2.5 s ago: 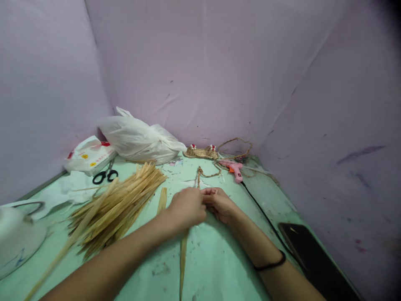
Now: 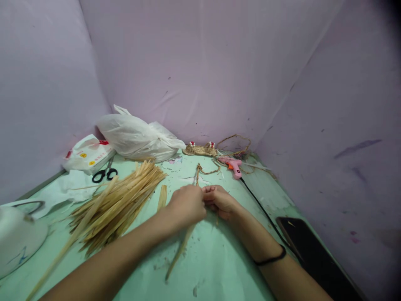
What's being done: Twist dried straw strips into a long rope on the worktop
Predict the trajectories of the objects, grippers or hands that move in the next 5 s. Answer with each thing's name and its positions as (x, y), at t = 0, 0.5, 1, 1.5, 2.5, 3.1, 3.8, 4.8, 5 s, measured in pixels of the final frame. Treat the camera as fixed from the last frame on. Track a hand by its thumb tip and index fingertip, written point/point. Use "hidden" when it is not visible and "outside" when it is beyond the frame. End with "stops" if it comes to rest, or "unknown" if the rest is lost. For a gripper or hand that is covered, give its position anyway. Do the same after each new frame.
left hand: (201, 207)/(200, 206) (194, 201)/(192, 203) (195, 201)/(192, 201) (194, 199)/(192, 200) (197, 199)/(196, 197) (194, 200)/(193, 201) unknown
right hand: (200, 199)/(199, 197) (198, 202)/(197, 203) (199, 211)/(196, 212) (195, 197)/(196, 198) (198, 202)/(198, 199) (196, 202)/(199, 199) (198, 210)/(198, 216) (194, 198)/(198, 201) (194, 197)/(200, 203)

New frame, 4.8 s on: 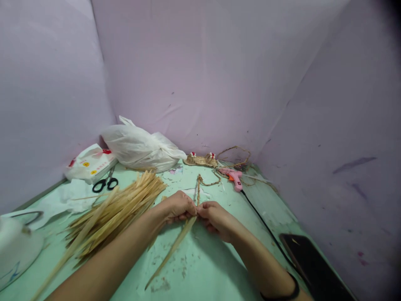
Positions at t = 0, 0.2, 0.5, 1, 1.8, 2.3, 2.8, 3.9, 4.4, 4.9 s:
short dried straw strip: (165, 208) (165, 208) (165, 208) (155, 222) (178, 226) (174, 227) (175, 230) (175, 239) (175, 233) (193, 243)
left hand: (193, 215)/(192, 216) (192, 216)/(189, 216) (177, 200)/(178, 203) (165, 200)/(166, 200) (188, 212)/(188, 214) (186, 212)/(185, 213) (191, 210)/(187, 215) (191, 213)/(188, 214) (191, 212)/(191, 216) (195, 211)/(191, 210)

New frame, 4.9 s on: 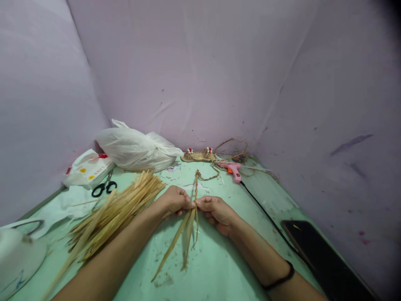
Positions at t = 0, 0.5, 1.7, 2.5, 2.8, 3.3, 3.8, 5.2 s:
short dried straw strip: (188, 237) (211, 233) (211, 241) (215, 260) (214, 250) (213, 234) (218, 245) (209, 235)
left hand: (194, 206)/(190, 205) (193, 211)/(193, 212) (196, 212)/(192, 216) (195, 213)/(191, 215) (195, 213)/(191, 212) (195, 211)/(190, 211) (193, 213)/(192, 213) (195, 218)/(188, 215)
right hand: (195, 203)/(198, 205) (194, 207)/(197, 211) (201, 213)/(199, 215) (199, 216)/(199, 220) (195, 220)/(195, 221) (198, 204)/(197, 205) (199, 211)/(198, 211) (214, 244)/(214, 230)

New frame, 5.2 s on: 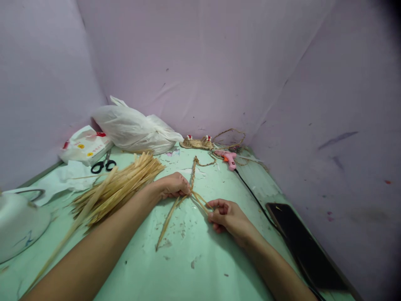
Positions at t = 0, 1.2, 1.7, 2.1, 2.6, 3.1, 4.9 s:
left hand: (193, 195)/(187, 193) (187, 193)/(188, 195) (183, 195)/(183, 196) unknown
right hand: (209, 217)/(209, 207) (190, 191)/(192, 195) (191, 193)/(191, 196) (193, 191)/(192, 191) (191, 192)/(193, 195) (198, 195)/(197, 199) (194, 196)/(193, 195)

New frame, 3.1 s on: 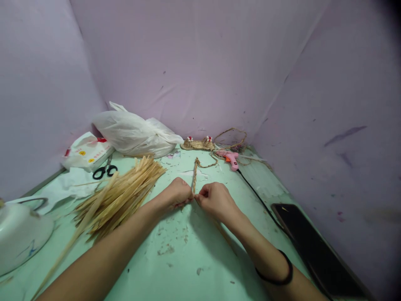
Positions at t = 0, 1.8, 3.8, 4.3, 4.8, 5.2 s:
long dried straw strip: (83, 224) (83, 224) (83, 224) (71, 233) (215, 230) (235, 230)
left hand: (193, 198)/(190, 200) (192, 191)/(191, 192) unknown
right hand: (200, 198)/(200, 202) (196, 199)/(195, 198) (167, 172)/(172, 179) (97, 172)/(102, 173) (196, 184)/(195, 191) (201, 195)/(202, 194)

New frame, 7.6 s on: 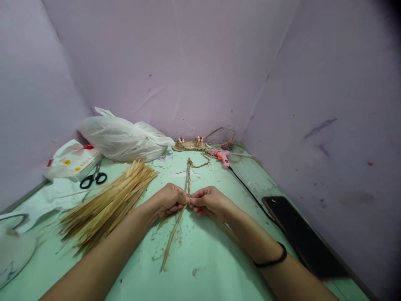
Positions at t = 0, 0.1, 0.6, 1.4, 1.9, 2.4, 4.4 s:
long dried straw strip: (226, 229) (227, 229) (224, 228) (220, 226) (224, 226) (176, 247) (154, 279)
left hand: (189, 202)/(185, 205) (189, 202)/(184, 205) (183, 206)/(182, 210) (190, 201)/(191, 205) (186, 205)/(187, 206) (186, 202)/(185, 205) (193, 201)/(192, 201)

